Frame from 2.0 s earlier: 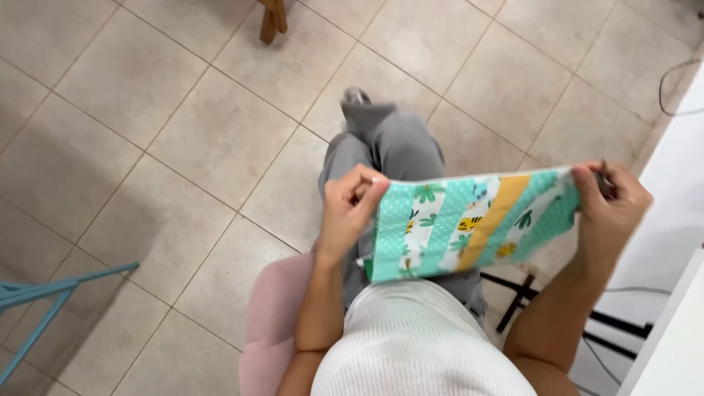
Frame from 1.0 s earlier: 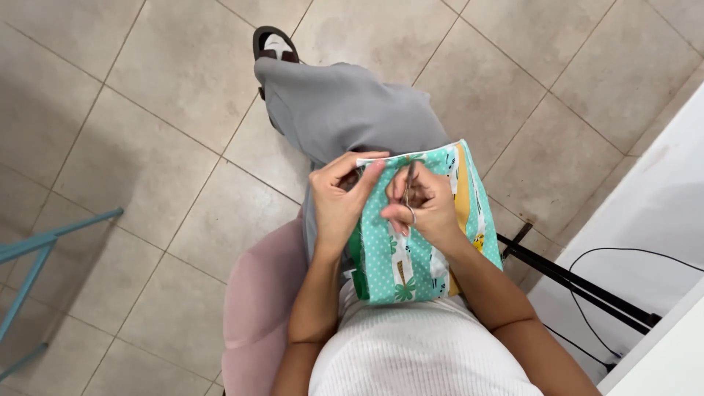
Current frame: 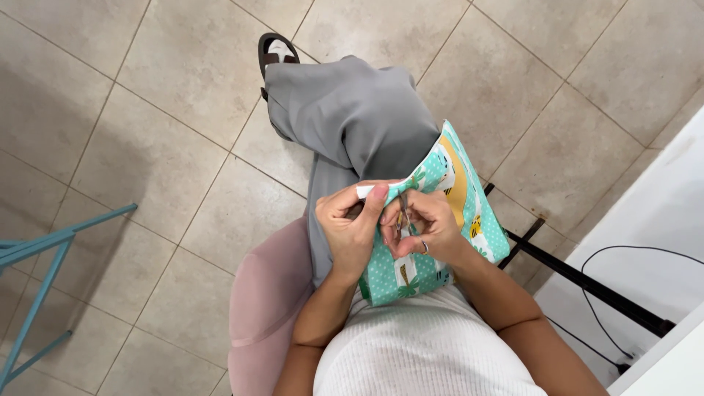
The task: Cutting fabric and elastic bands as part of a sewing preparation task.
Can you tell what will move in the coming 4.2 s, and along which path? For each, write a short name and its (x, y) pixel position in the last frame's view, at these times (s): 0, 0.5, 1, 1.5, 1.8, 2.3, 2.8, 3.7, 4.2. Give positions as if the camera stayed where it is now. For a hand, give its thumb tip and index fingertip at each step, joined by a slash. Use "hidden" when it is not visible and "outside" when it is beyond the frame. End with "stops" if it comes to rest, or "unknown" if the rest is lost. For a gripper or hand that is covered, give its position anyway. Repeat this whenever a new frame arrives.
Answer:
turquoise patterned fabric pouch with green lining: (442, 222) (447, 219) (448, 220) (447, 221) (447, 223) (448, 224) (432, 233) (435, 253) (410, 287)
small metal scissors: (407, 218) (403, 222) (404, 225) (405, 223) (405, 222) (402, 224) (429, 209) (443, 206) (434, 236)
left hand: (388, 187)/(394, 192) (387, 187)/(393, 196) (391, 190)/(395, 198) (392, 192)/(397, 202) (385, 191)/(392, 201) (389, 193)/(397, 201) (386, 184)/(391, 191) (410, 201)/(411, 195) (395, 220)/(397, 222)
right hand: (397, 254)/(388, 223) (394, 262)/(385, 231) (400, 260)/(388, 234) (402, 260)/(389, 231) (394, 258)/(385, 229) (394, 260)/(386, 232) (393, 200)/(404, 176) (417, 187)/(417, 185) (415, 214)/(414, 211)

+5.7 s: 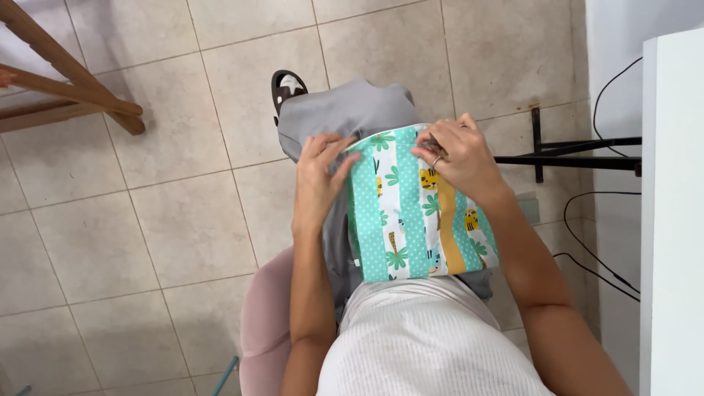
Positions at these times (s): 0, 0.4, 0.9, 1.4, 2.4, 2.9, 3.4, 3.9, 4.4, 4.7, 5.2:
turquoise patterned fabric pouch with green lining: (418, 206) (416, 198) (416, 198) (451, 218) (447, 224) (454, 215) (451, 206) (440, 196) (439, 199) (440, 203) (448, 197)
small metal scissors: (438, 154) (460, 142) hidden hidden (438, 206) (442, 194) (430, 185) (418, 176) (406, 167) (418, 161) (426, 182)
left hand: (360, 156)/(356, 139) (353, 145)/(353, 139) (344, 143)/(341, 135) (428, 201)/(438, 197) (399, 203)/(393, 200) (399, 191)/(398, 189) (384, 177)/(369, 172) (357, 141)/(356, 117) (384, 145)/(380, 134) (386, 150)/(386, 144) (384, 162)/(385, 160)
right hand: (413, 147)/(419, 142) (435, 130)/(439, 129) outside (455, 181)/(441, 177) (423, 183)/(418, 191) (410, 180)/(413, 179) (630, 181)/(624, 171) (608, 155)/(625, 146) (375, 158)/(399, 146) (397, 145)/(403, 141) (400, 161)/(399, 159)

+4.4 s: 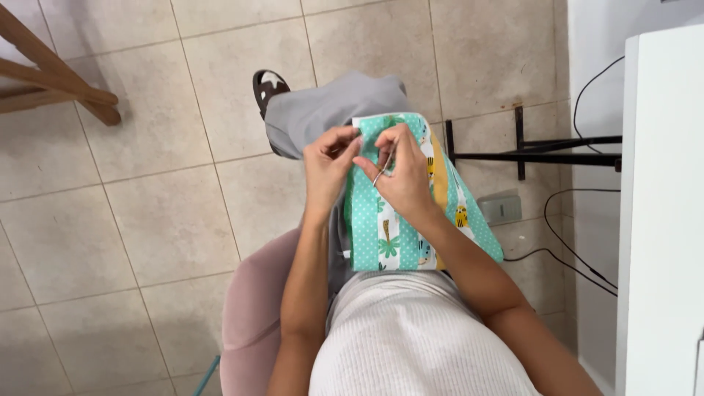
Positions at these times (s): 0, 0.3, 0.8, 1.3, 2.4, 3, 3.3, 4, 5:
turquoise patterned fabric pouch with green lining: (418, 200) (417, 204) (423, 199) (428, 194) (437, 190) (440, 186) (438, 181) (428, 202) (395, 192)
small metal scissors: (385, 165) (397, 159) (402, 182) (406, 201) (396, 227) (427, 221) (422, 221) (456, 207) (418, 220)
left hand: (365, 141)/(362, 130) (366, 146)/(366, 140) (360, 158)/(361, 156) (369, 181)/(369, 179) (388, 201)/(387, 200) (387, 194)/(386, 195) (389, 194)/(389, 195) (370, 179)/(373, 183) (389, 175)/(369, 128)
right hand: (353, 154)/(379, 143) (377, 142)/(382, 138) (377, 158)/(375, 157) (379, 175)/(381, 169) (370, 232)/(394, 234) (395, 205)/(404, 187) (403, 189)/(404, 190) (413, 183)/(420, 168) (393, 199)/(389, 201)

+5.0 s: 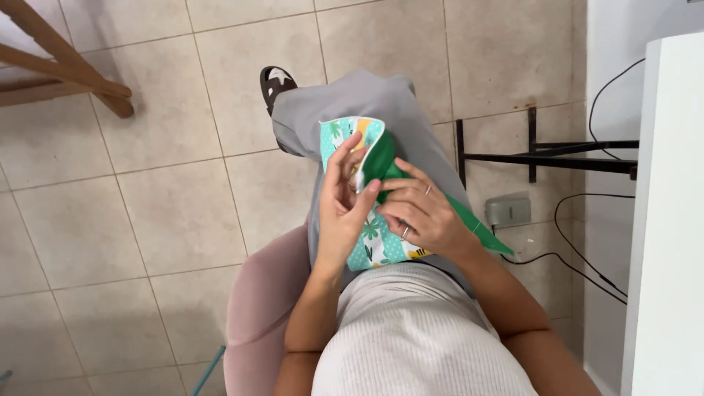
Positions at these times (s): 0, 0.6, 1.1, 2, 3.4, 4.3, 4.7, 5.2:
turquoise patterned fabric pouch with green lining: (385, 198) (385, 210) (392, 204) (379, 181) (372, 180) (376, 205) (374, 221) (438, 217)
small metal scissors: (409, 225) (419, 202) (464, 149) hidden (510, 143) (521, 180) (500, 169) (486, 178)
left hand: (379, 181)/(356, 135) (357, 185)/(362, 183) (332, 177)/(364, 174) (335, 210)/(340, 176) (318, 193)/(310, 171) (400, 167)/(403, 163) (410, 196)/(413, 182) (357, 213)/(360, 219)
right hand: (384, 206)/(380, 207) (386, 182)/(394, 178) (424, 148)/(432, 132) (374, 196)/(375, 184) (471, 142)/(485, 116) (466, 187)/(489, 118) (456, 159)/(463, 161) (522, 246)/(572, 171)

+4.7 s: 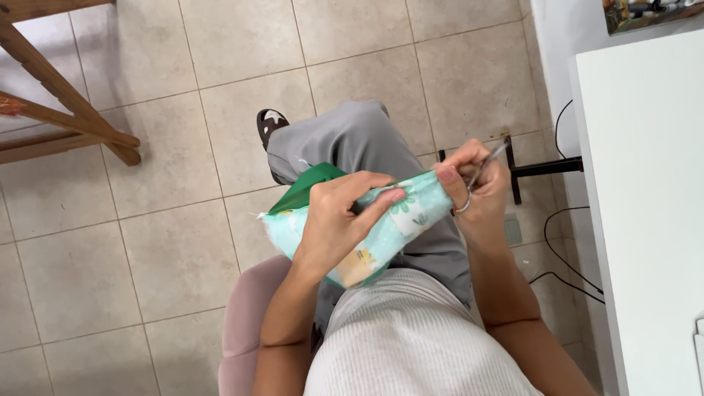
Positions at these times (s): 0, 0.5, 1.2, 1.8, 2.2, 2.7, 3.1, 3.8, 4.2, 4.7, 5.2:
turquoise patterned fabric pouch with green lining: (368, 225) (425, 213) (383, 211) (430, 205) (427, 197) (421, 214) (419, 213) (415, 206) (419, 203) (412, 207) (412, 211)
small metal scissors: (481, 173) (470, 183) (456, 196) (511, 194) (475, 220) (442, 232) (416, 242) (413, 234) (414, 234) (431, 223) (431, 207)
left hand: (398, 195)/(400, 182) (351, 212)/(355, 221) (361, 204)/(343, 213) (391, 222)/(389, 234) (436, 219)/(428, 191) (412, 210)/(412, 201) (397, 211)/(394, 207) (395, 208)/(393, 207) (399, 208)/(399, 208) (393, 208)/(391, 204) (399, 216)/(381, 198)
right hand: (440, 166)/(447, 169) (502, 231)/(537, 161) (429, 212)/(426, 176) (487, 184)/(486, 171) (436, 214)/(448, 170) (440, 207)/(485, 151) (394, 278)/(394, 242) (397, 266)/(393, 243) (399, 268)/(396, 243) (410, 238)/(413, 225) (397, 207)/(403, 202)

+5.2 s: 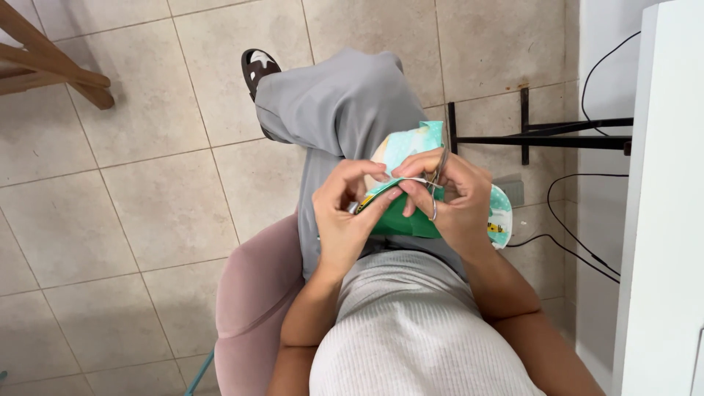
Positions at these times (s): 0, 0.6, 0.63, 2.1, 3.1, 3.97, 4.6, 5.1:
turquoise patterned fabric pouch with green lining: (416, 185) (428, 185) (427, 182) (430, 181) (418, 186) (458, 74) (413, 98) (409, 97)
small metal scissors: (437, 181) (408, 218) (408, 214) (421, 214) (440, 237) (434, 211) (430, 193) hidden
left hand: (401, 190)/(381, 169) (392, 187)/(389, 179) (392, 187)/(388, 179) (396, 186)/(398, 186) (375, 171)/(366, 161) (379, 176)/(367, 169) (377, 173)/(368, 157) (393, 171)/(390, 168)
right hand: (399, 180)/(406, 174) (401, 253)/(383, 229) (403, 249)/(384, 226) (416, 250)/(393, 228) (404, 240)/(405, 217) (368, 80)/(344, 78) (403, 161)/(405, 166) (414, 171)/(417, 155)

